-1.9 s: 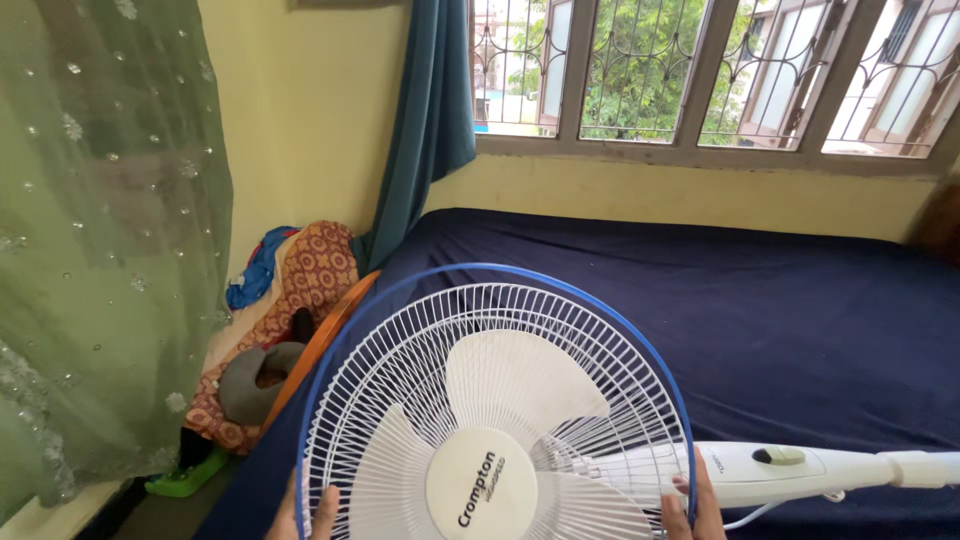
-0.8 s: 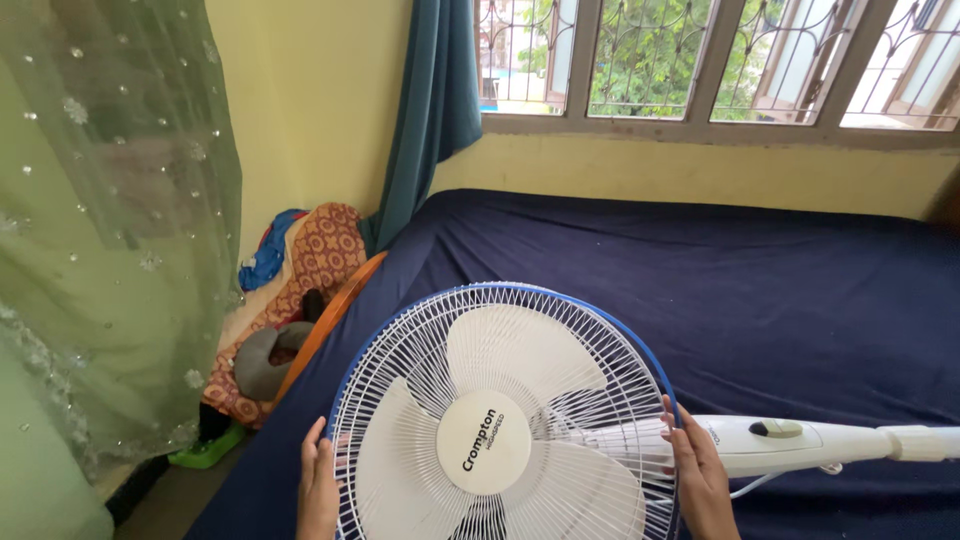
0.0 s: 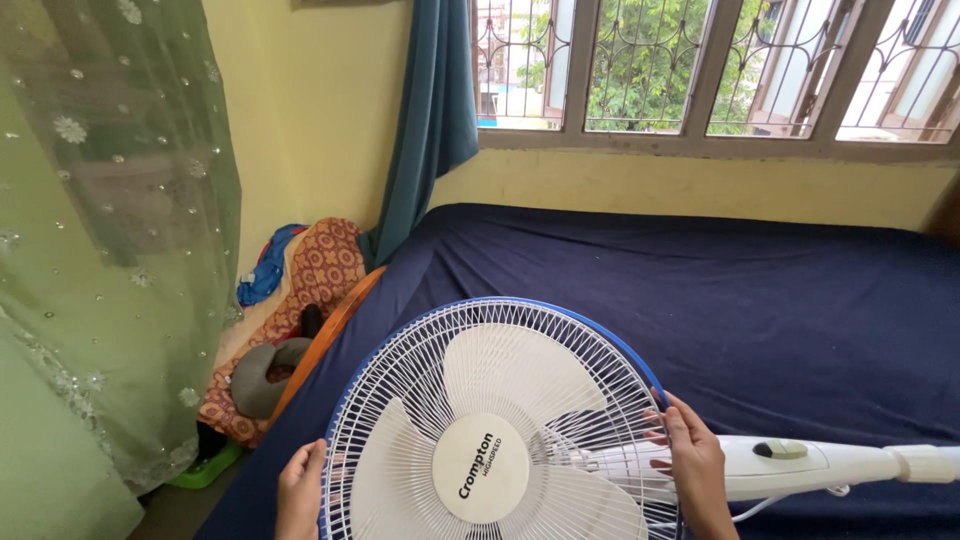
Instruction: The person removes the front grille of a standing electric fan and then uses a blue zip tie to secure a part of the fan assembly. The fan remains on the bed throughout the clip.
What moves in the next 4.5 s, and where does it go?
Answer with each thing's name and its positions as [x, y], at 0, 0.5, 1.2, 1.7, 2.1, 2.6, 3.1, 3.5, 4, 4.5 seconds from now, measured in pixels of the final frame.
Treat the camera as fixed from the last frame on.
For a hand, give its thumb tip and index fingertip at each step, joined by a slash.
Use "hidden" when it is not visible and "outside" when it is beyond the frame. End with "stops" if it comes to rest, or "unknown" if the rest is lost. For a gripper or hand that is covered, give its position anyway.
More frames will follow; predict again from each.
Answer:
blue plastic fan rim ring: [555, 307] [538, 319] [525, 317] [571, 322] [568, 320] [513, 313] [510, 312] [508, 308] [514, 315] [528, 324]
left hand: [320, 443]/[332, 447] [321, 458]/[331, 448] [314, 459]/[324, 436] [328, 405]/[349, 405] [324, 407]/[344, 395] [332, 421]/[350, 400] [333, 422]/[354, 390] [354, 377]/[361, 376] [361, 397]/[361, 387] [395, 351]/[387, 342]
right hand: [673, 409]/[659, 396] [667, 419]/[657, 402] [677, 444]/[665, 421] [650, 398]/[636, 388] [644, 381]/[628, 368] [620, 356]/[614, 326] [605, 359]/[602, 327] [604, 369]/[614, 337] [597, 365]/[598, 337] [594, 381]/[613, 353]

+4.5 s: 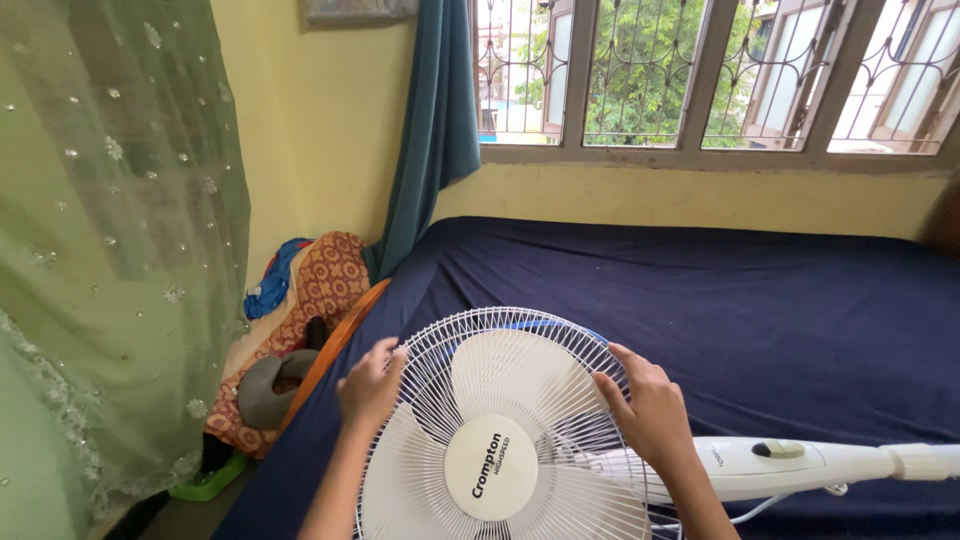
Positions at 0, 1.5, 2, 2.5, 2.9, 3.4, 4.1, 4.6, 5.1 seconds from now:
blue plastic fan rim ring: [533, 322] [562, 319] [553, 317] [555, 324] [550, 316] [544, 316] [541, 311] [530, 306] [531, 310]
white Crompton front fan grille: [490, 467] [494, 465] [492, 462] [494, 458] [495, 456] [494, 468] [495, 460] [497, 452] [497, 446]
left hand: [404, 350]/[396, 343] [530, 311]/[518, 309] [499, 304]/[489, 310] [499, 310]/[490, 318] [500, 307]/[490, 314] [496, 307]/[472, 313] [491, 304]/[469, 314] [479, 304]/[461, 316] [481, 307]/[460, 318]
right hand: [598, 375]/[615, 349] [605, 341]/[595, 328] [616, 334]/[601, 337] [611, 340]/[598, 342] [608, 332]/[613, 354] [581, 337]/[608, 346] [583, 326]/[601, 339] [576, 322]/[593, 330] [554, 334]/[594, 337]

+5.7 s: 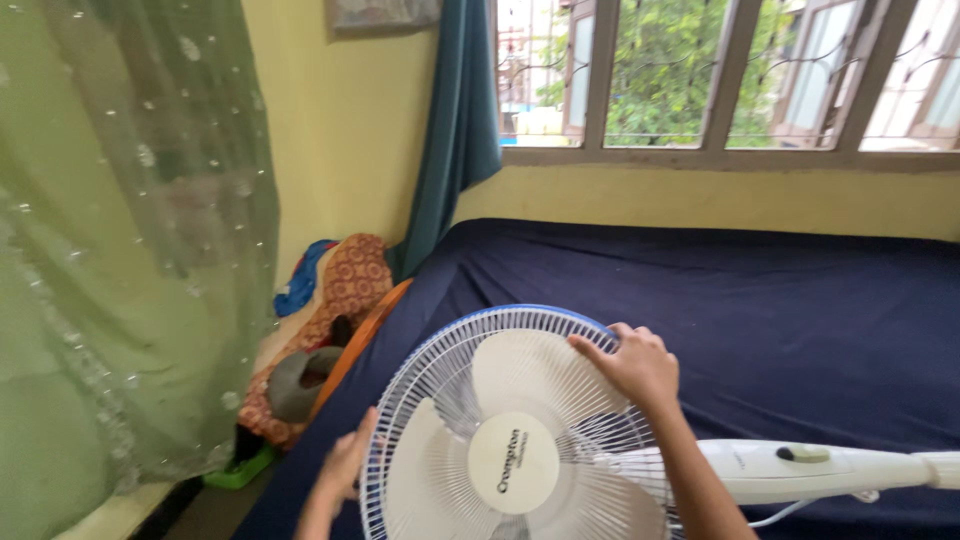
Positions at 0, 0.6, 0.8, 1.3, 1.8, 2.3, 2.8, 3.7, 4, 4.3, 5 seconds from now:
blue plastic fan rim ring: [525, 307] [508, 302] [511, 304] [506, 307] [504, 319] [511, 316] [507, 307] [507, 315] [529, 309] [531, 308] [577, 288]
left hand: [368, 416]/[384, 447] [369, 461]/[366, 479] [375, 468]/[366, 480] [371, 463]/[355, 462] [360, 451]/[361, 460] [361, 448]/[359, 458] [363, 433]/[362, 449] [557, 502]/[504, 418] [561, 497]/[493, 408] [557, 496]/[491, 412] [517, 505]/[509, 471]
right hand: [569, 345]/[613, 333] [560, 344]/[608, 330] [563, 349]/[611, 333] [549, 337]/[584, 318] [546, 321]/[567, 318] [525, 337]/[581, 326] [514, 324]/[564, 298] [533, 319]/[545, 309] [684, 435]/[696, 418] [696, 449]/[699, 458] [728, 414]/[710, 419]

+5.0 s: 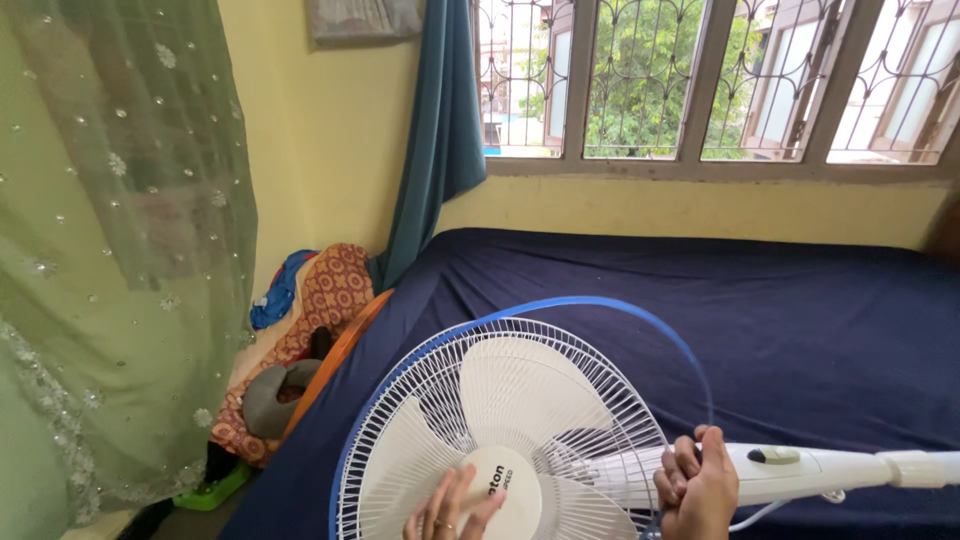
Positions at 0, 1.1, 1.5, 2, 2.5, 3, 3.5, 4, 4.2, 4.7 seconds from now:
blue plastic fan rim ring: [562, 300] [539, 432] [541, 425] [391, 307] [303, 229] [538, 362] [545, 358] [558, 383] [551, 380] [548, 389]
left hand: [505, 523]/[496, 489] [539, 454]/[524, 441] [523, 445]/[504, 442] [423, 340]/[394, 353] [379, 221]/[345, 182] [535, 430]/[503, 390] [533, 380]/[524, 359] [538, 389]/[532, 383] [533, 388]/[530, 383] [551, 395]/[549, 381]
right hand: [714, 425]/[696, 430] [605, 471]/[603, 460] [558, 461]/[567, 443] [423, 483]/[441, 400] [481, 375]/[493, 329] [682, 440]/[678, 438] [661, 423]/[658, 412] [591, 387]/[590, 366] [568, 376]/[571, 370] [561, 390]/[565, 382]

